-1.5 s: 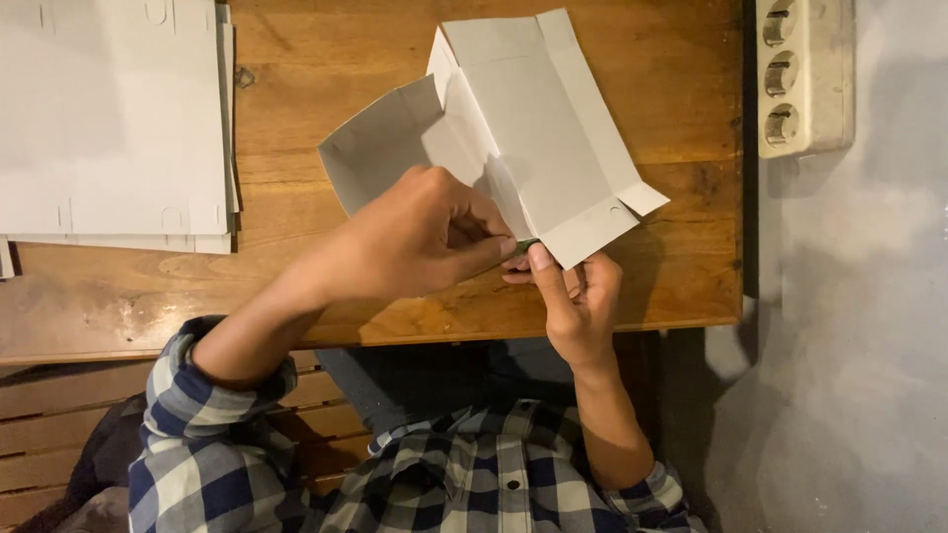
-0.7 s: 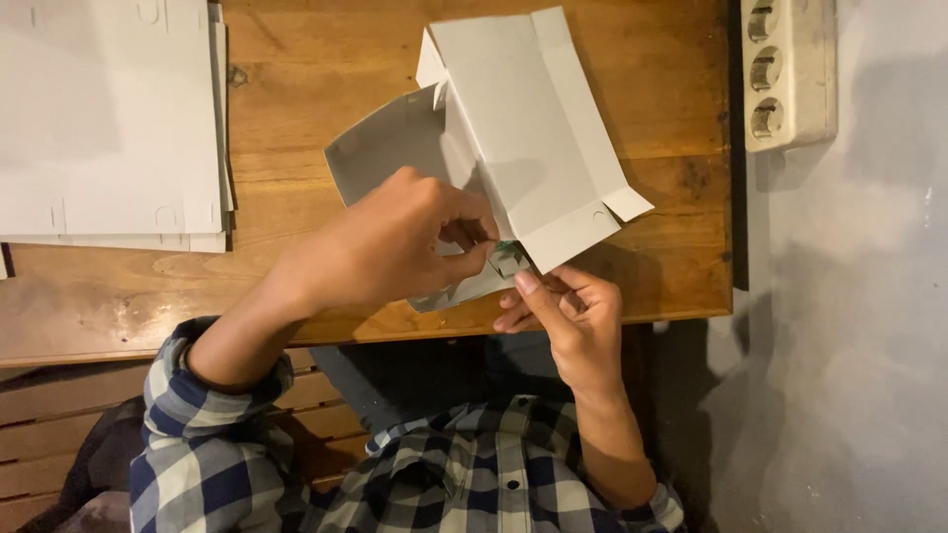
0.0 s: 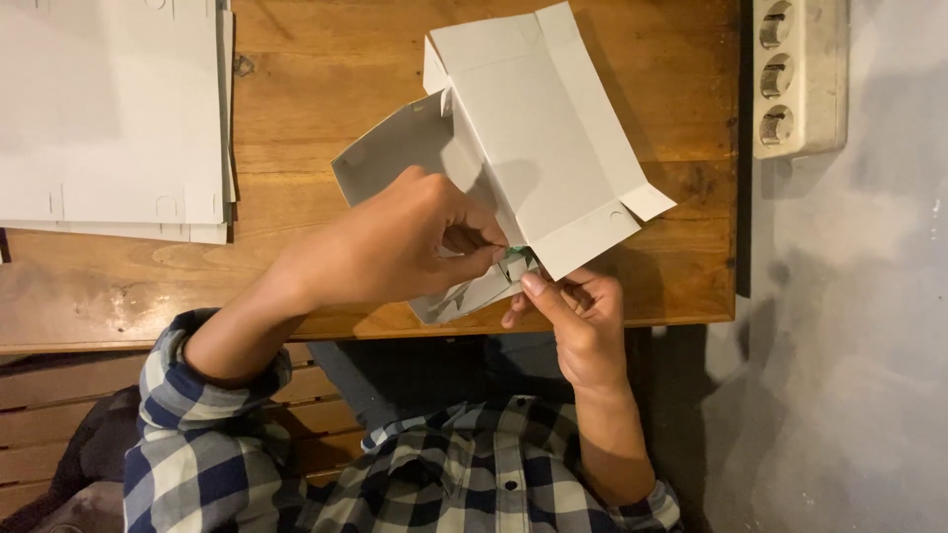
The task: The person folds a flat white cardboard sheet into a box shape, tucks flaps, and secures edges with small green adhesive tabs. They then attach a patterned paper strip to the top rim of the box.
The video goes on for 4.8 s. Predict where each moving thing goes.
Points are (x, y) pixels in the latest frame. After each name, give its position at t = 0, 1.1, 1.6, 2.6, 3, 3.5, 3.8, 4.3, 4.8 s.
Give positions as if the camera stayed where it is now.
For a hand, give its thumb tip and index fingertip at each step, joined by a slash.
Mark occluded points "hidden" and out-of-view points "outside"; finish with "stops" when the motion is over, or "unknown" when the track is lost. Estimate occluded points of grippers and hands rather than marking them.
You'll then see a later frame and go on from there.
white cardboard box with green patterned outside: (489, 163) (491, 172) (499, 177) (506, 181) stops
left hand: (500, 255)/(501, 266) (506, 274)/(513, 274) (508, 260)/(519, 280) (519, 273)/(525, 277) (523, 277)/(522, 258) (523, 272)/(515, 271) (529, 279)/(525, 278) (519, 278)/(528, 288) (531, 295)/(533, 293)
right hand: (528, 279)/(525, 280) (546, 276)/(541, 279) (545, 277)/(551, 309) (542, 274)/(547, 296) (572, 275)/(557, 297) (559, 282)/(547, 293) (559, 277)/(550, 277) (554, 280)/(538, 287) (548, 288)/(533, 279)

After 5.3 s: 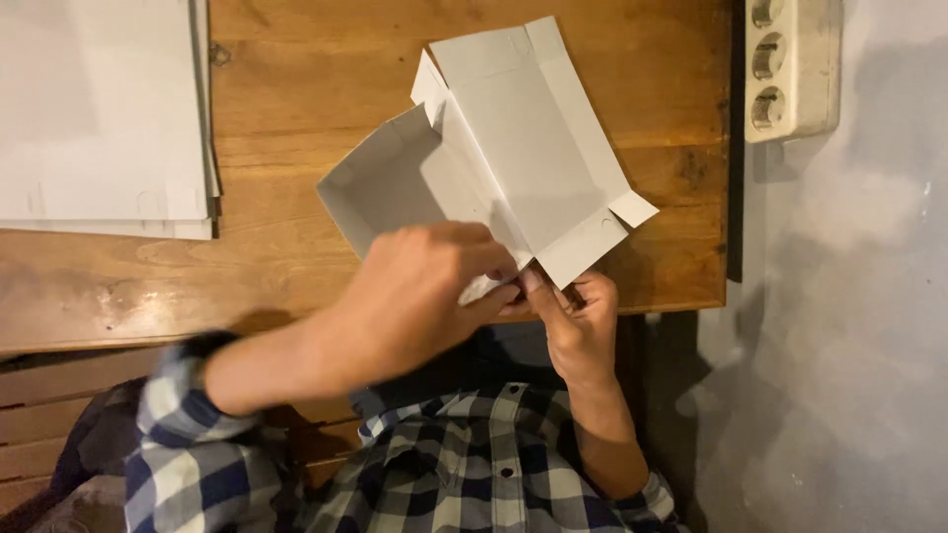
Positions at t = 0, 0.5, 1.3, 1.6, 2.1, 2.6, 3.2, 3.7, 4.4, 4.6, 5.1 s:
white cardboard box with green patterned outside: (481, 175) (475, 182) (475, 188) (475, 188) (474, 187) (478, 188) (411, 195) (347, 165) (368, 102) (364, 99) (355, 110)
left hand: (509, 290)/(496, 285) (492, 308)/(509, 292) (495, 302)/(507, 292) (495, 297)/(503, 289) (497, 297)/(503, 287) (489, 302)/(497, 292) (309, 197)/(335, 216) (280, 46)/(323, 21) (397, 241)/(425, 190) (373, 238)/(411, 199) (380, 250)/(369, 228)
right hand: (527, 275)/(518, 292) (517, 275)/(525, 253) (506, 279)/(518, 254) (509, 280)/(520, 249) (528, 281)/(532, 246) (534, 285)/(540, 239) (543, 337)/(525, 334) (356, 348)/(318, 364) (401, 383)/(400, 371) (443, 232)/(433, 191) (455, 200)/(448, 203)

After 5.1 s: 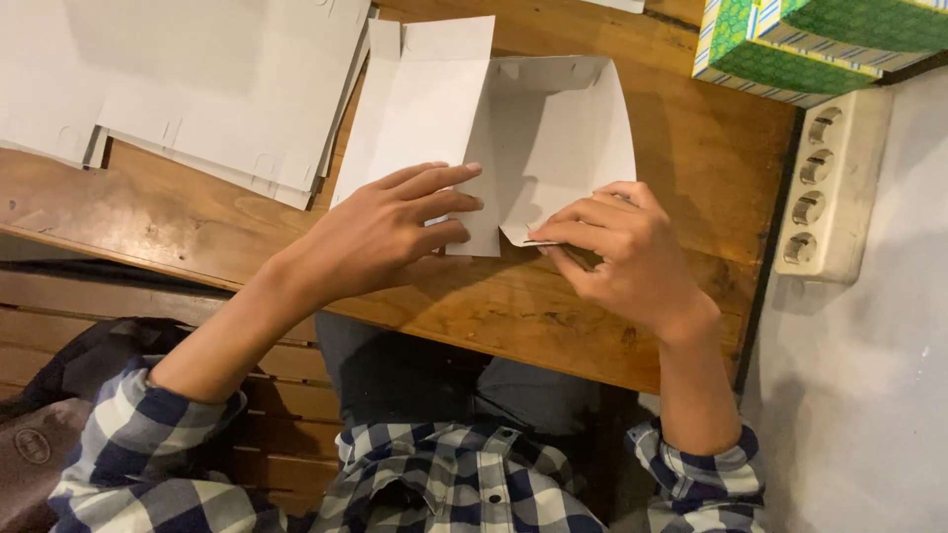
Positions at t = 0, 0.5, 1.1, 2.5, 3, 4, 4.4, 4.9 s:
white cardboard box with green patterned outside: (486, 145) (492, 138) (511, 136) (516, 146) (514, 149) (540, 112) (556, 101) (544, 99)
left hand: (462, 260)/(458, 240) (472, 233)/(458, 224) (557, 206)/(504, 203) (529, 195)/(505, 211) (523, 207)/(508, 213) (538, 168)/(507, 174) (528, 150)/(507, 152) (541, 155)/(535, 180)
right hand: (540, 239)/(534, 240) (551, 241)/(538, 241) (537, 229)/(544, 233) (538, 222)/(540, 239) (529, 231)/(530, 247) (536, 203)/(533, 214) (535, 197)/(534, 213) (564, 179)/(553, 198)

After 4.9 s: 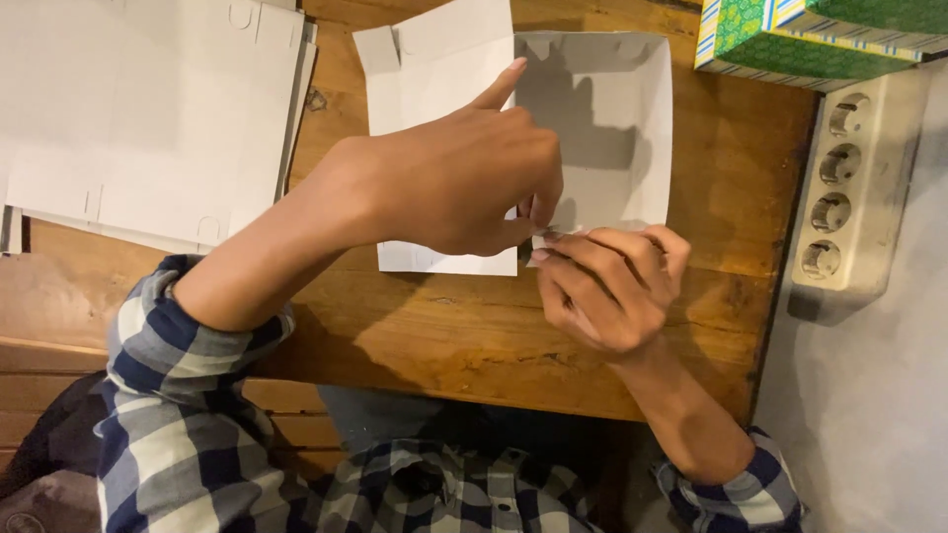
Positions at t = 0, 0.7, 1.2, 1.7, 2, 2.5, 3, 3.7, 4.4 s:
left hand: (523, 215)/(519, 241) (515, 215)/(502, 251) (516, 210)/(491, 239) (529, 221)/(523, 249) (521, 218)/(525, 252) (539, 223)/(522, 255) (537, 228)/(530, 256) (538, 252)/(528, 248) (543, 260)/(542, 273)
right hand: (553, 238)/(542, 262) (553, 244)/(541, 267) (557, 243)/(546, 270) (568, 247)/(559, 269) (571, 247)/(554, 274) (562, 239)/(557, 260) (558, 241)/(556, 265) (559, 239)/(579, 244) (624, 257)/(609, 249)

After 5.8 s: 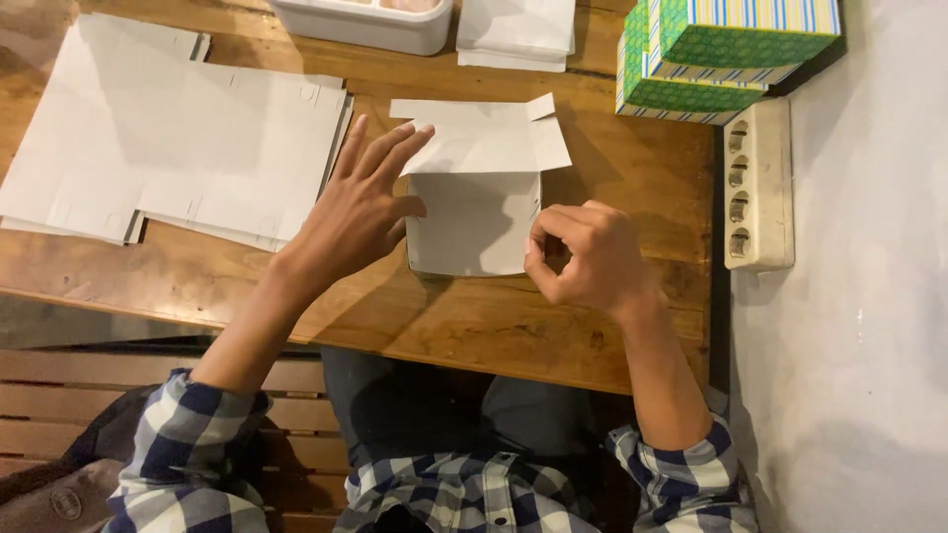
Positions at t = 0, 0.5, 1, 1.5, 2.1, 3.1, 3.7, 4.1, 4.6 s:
white cardboard box with green patterned outside: (477, 185) (483, 175) (488, 181) (487, 160) (504, 158) (485, 151) (488, 149) (485, 146) (484, 155)
left hand: (412, 223)/(419, 219) (362, 165)/(385, 141) (438, 91)/(394, 99) (431, 94)/(409, 52) (549, 177)/(545, 96) (549, 145)/(541, 135) (547, 137)/(555, 128) (546, 142)/(553, 134) (553, 151)/(557, 134)
right hand: (532, 246)/(543, 257) (583, 186)/(582, 209) (559, 120)/(559, 141) (563, 131)/(568, 115) (588, 136)/(599, 127) (588, 152)/(593, 129) (604, 134)/(602, 127) (601, 135)/(596, 135) (588, 142)/(588, 134)

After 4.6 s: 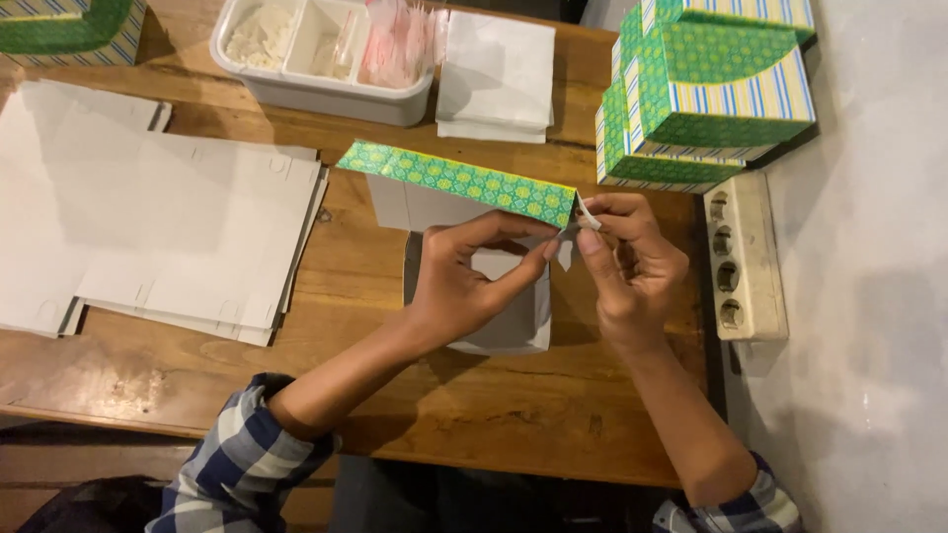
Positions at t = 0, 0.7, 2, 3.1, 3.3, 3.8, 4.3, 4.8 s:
white cardboard box with green patterned outside: (474, 244) (473, 250) (472, 243) (510, 249) (509, 247) (531, 273) (537, 269) (550, 262)
left hand: (551, 244)/(555, 228) (556, 254)/(561, 241) (559, 251)/(564, 241) (479, 240)/(472, 221) (441, 198)/(370, 111) (490, 270)/(479, 254) (490, 276)/(489, 270) (491, 278)/(489, 272)
right hand: (586, 231)/(584, 221) (595, 238)/(598, 228) (579, 241)/(583, 243) (623, 208)/(646, 182) (621, 209)/(646, 185) (543, 308)/(553, 291) (536, 296)/(548, 298) (543, 268)/(556, 268)

